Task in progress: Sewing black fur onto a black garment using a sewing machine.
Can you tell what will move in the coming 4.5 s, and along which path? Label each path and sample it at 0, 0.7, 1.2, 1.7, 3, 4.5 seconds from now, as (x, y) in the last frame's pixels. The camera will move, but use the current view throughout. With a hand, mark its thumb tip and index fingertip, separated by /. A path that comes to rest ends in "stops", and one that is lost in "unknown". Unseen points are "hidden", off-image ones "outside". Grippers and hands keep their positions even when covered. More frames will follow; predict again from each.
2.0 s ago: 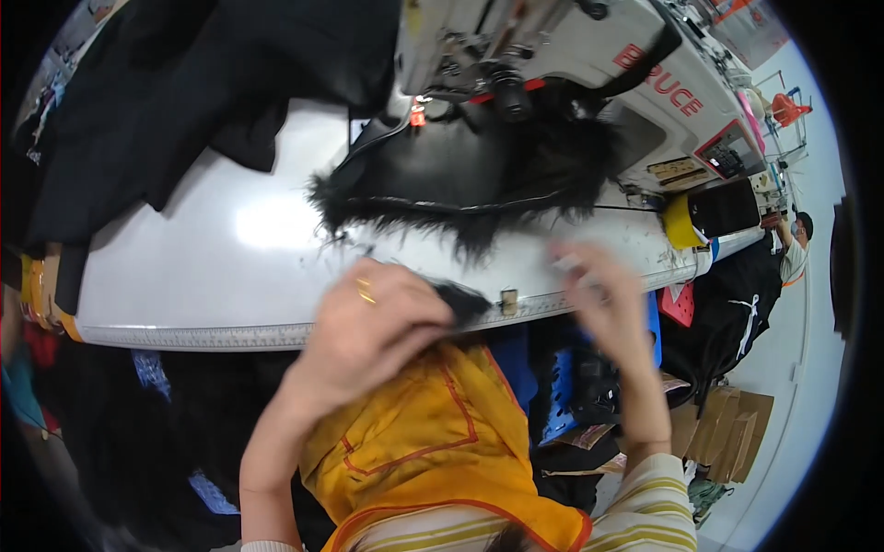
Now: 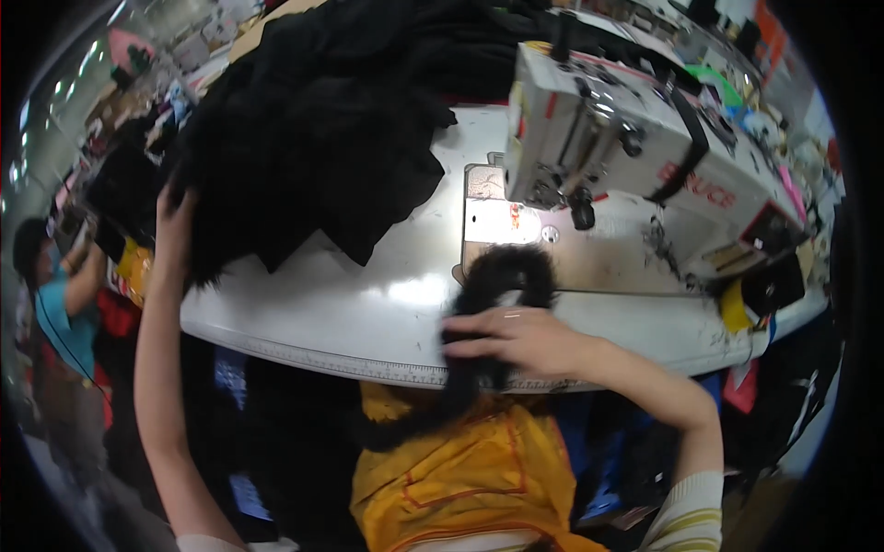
black fur-trimmed garment: (304, 159) (304, 227) (292, 215) (289, 310) stops
long black fur strip: (477, 324) (466, 163) (395, 181) (485, 433) (531, 432) (365, 493)
left hand: (190, 189)/(183, 173) (296, 288)/(285, 251) (262, 289)/(259, 264) (228, 220)/(236, 188) (463, 403)/(494, 392) (335, 500)/(350, 488)
right hand: (499, 368)/(448, 348) (384, 161)/(379, 138) (420, 167)/(409, 150) (571, 485)/(572, 473) (549, 512)/(550, 508) (351, 470)/(345, 480)

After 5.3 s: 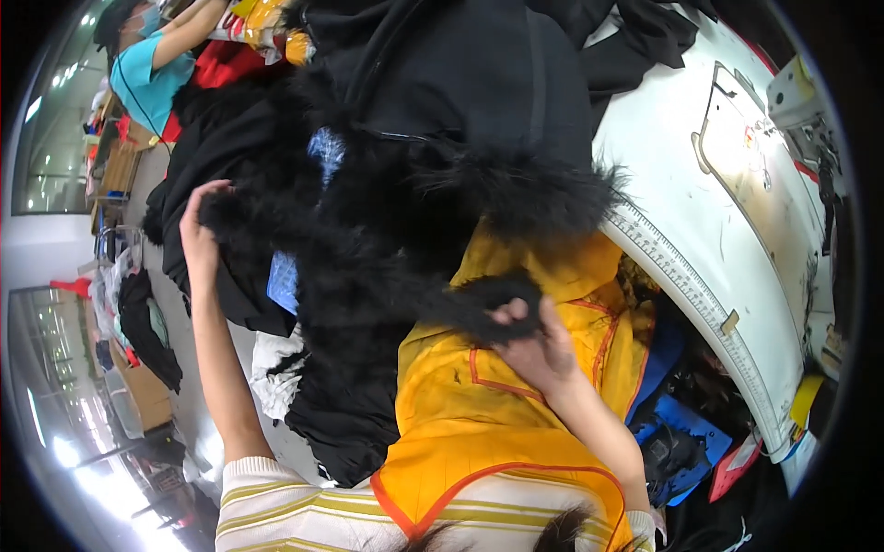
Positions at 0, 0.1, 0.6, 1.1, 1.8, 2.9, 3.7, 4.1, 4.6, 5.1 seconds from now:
black fur-trimmed garment: (449, 76) (449, 76) (449, 76) outside (535, 8) outside (551, 23) (526, 4) (534, 10) (574, 23)
long black fur strip: (373, 276) (376, 286) (512, 376) (662, 327) (635, 284) (726, 315) (668, 352) (608, 309) (600, 310) (751, 331)
left hand: (214, 211)/(222, 191) (197, 208)/(202, 188) (470, 311)/(489, 306) (507, 32)/(520, 3) (677, 146)/(662, 78) (705, 90)/(716, 67) (713, 195)/(730, 189) (705, 156)/(711, 146) (726, 165)/(728, 159) (703, 172)/(721, 156)
right hand: (549, 301)/(520, 321) (599, 315)/(559, 328) (610, 357)/(595, 326) (717, 301)/(708, 269) (606, 63)/(590, 34) (721, 211)/(717, 159) (739, 254)/(732, 211) (749, 218)/(744, 188) (747, 197)/(752, 183) (731, 197)/(728, 162)

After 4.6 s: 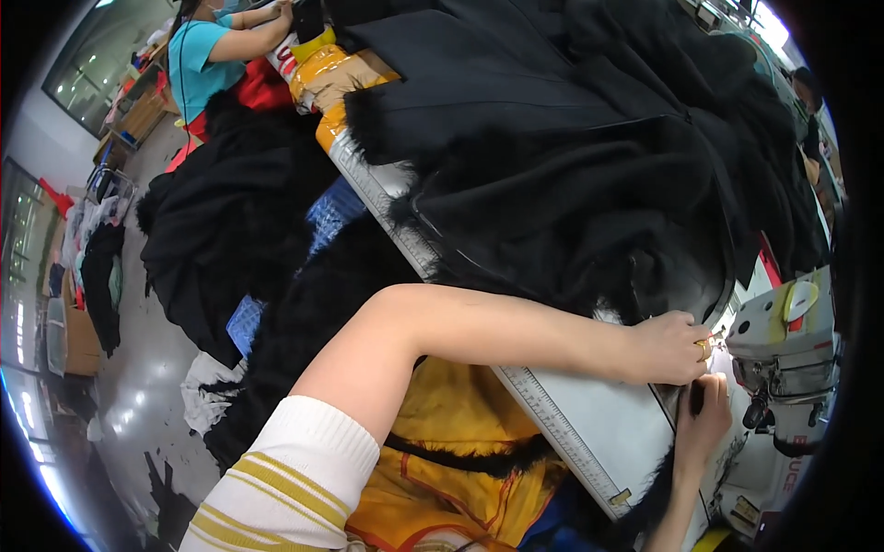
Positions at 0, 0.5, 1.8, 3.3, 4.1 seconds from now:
black fur-trimmed garment: (566, 172) (616, 220) (642, 198) (582, 174) (602, 183)
long black fur strip: (518, 458) (644, 508) (653, 506) (644, 451) (574, 447)
left hand: (677, 368)/(682, 362) (649, 377)/(673, 366) (659, 364)/(676, 354) (686, 370)/(694, 360) (632, 367)/(656, 366)
right hand: (689, 392)/(699, 382) (671, 395)/(680, 367) (673, 393)/(680, 373) (694, 387)/(690, 393) (668, 401)/(673, 385)

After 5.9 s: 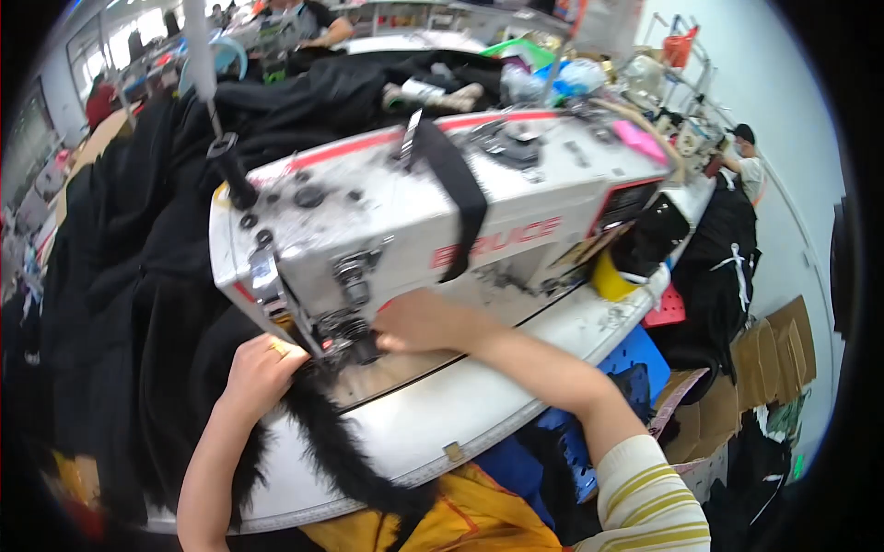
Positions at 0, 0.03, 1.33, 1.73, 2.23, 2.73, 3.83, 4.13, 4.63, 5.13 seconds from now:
black fur-trimmed garment: (152, 331) (153, 323) (186, 338) (178, 337) (185, 365) (184, 358) (185, 328) (180, 335) (182, 343) (187, 346)
long black fur strip: (345, 462) (341, 457) (333, 470) (337, 477) (337, 511) (320, 505) (322, 481) (323, 486) (310, 505) (323, 521)
left hand: (299, 366)/(312, 352) (292, 364)/(305, 352) (313, 365)/(328, 346) (316, 361)/(331, 346) (323, 406)/(336, 385) (317, 399)/(322, 379) (315, 370)/(328, 349) (286, 384)/(295, 363) (303, 386)/(307, 368) (301, 431)/(317, 379)
right hand: (392, 339)/(378, 330) (386, 340)/(378, 330) (418, 311)/(414, 313) (416, 316)/(401, 315) (417, 361)/(365, 356) (408, 360)/(363, 363) (426, 311)/(401, 311) (423, 317)/(400, 311) (424, 366)/(386, 342) (399, 364)/(360, 346)

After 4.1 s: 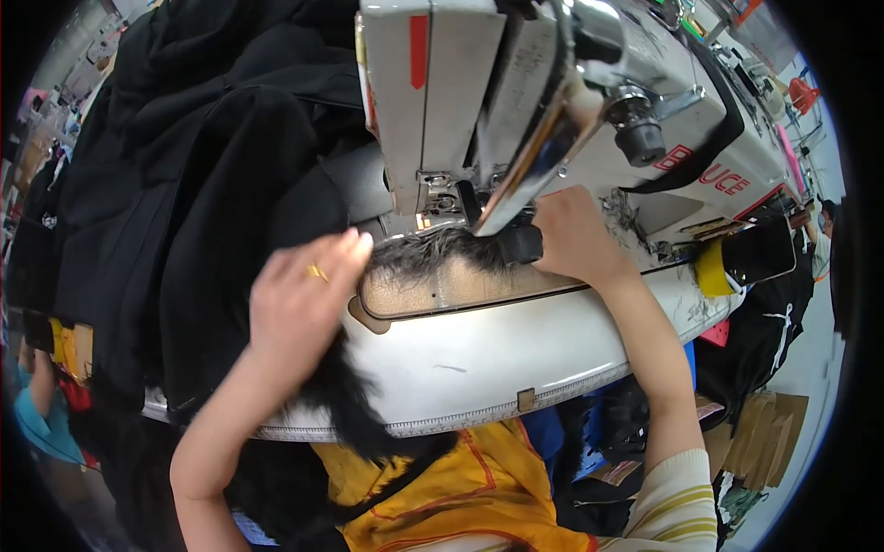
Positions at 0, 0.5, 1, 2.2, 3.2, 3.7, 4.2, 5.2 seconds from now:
black fur-trimmed garment: (214, 186) (214, 196) (219, 200) (229, 190) (215, 196) (189, 167) (197, 148) (238, 200)
long black fur strip: (352, 407) (331, 429) (342, 451) (358, 407) (351, 406) (334, 383) (302, 396) (302, 451)
left hand: (340, 269)/(359, 243) (362, 275)/(374, 253) (343, 332)/(388, 270) (395, 278)/(411, 245) (361, 281)/(401, 225) (330, 225)/(364, 208) (289, 257)/(318, 231) (348, 339)/(390, 296)
right hand: (522, 228)/(501, 213) (512, 286)/(483, 244) (484, 275)/(447, 240) (527, 239)/(520, 236) (512, 221)/(495, 210) (552, 296)/(511, 254) (495, 276)/(450, 243) (483, 268)/(447, 243)

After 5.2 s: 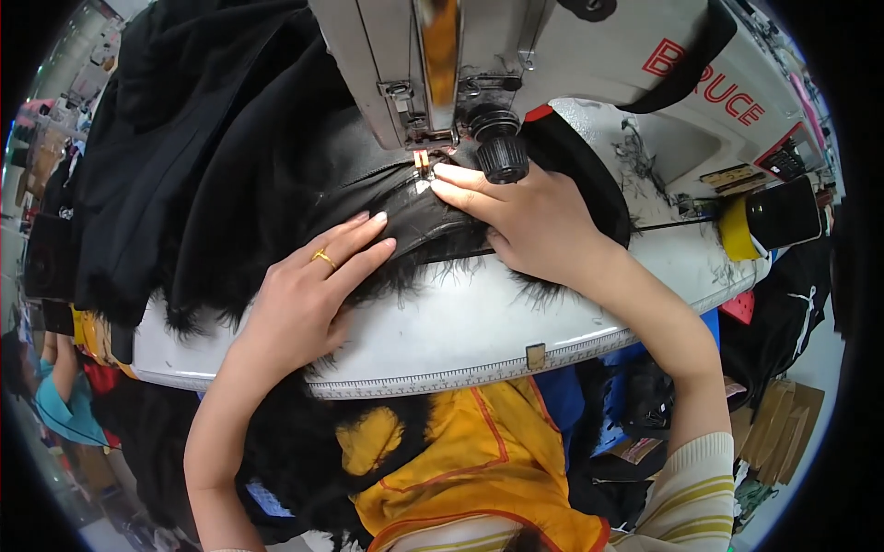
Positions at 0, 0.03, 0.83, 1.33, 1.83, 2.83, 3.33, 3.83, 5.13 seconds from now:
black fur-trimmed garment: (235, 159) (235, 157) (230, 161) (220, 165) (226, 147) (199, 144) (208, 144) (214, 160) (208, 141)
long black fur strip: (297, 407) (297, 405) (299, 394) (310, 413) (312, 362) (312, 343) (307, 357) (321, 373) (350, 333)
left hand: (347, 292)/(388, 245) (355, 293)/(393, 245) (372, 296)/(399, 247) (398, 277)/(407, 230) (393, 227)/(415, 190) (365, 202)/(392, 180) (365, 218)/(401, 189) (374, 249)/(407, 223) (375, 190)/(402, 168)
right hand: (488, 217)/(448, 191) (488, 218)/(447, 192) (496, 202)/(461, 189) (496, 193)/(457, 176) (539, 154)/(538, 151) (516, 159)/(510, 159) (484, 215)/(442, 186) (496, 222)/(444, 205) (495, 170)/(501, 170)

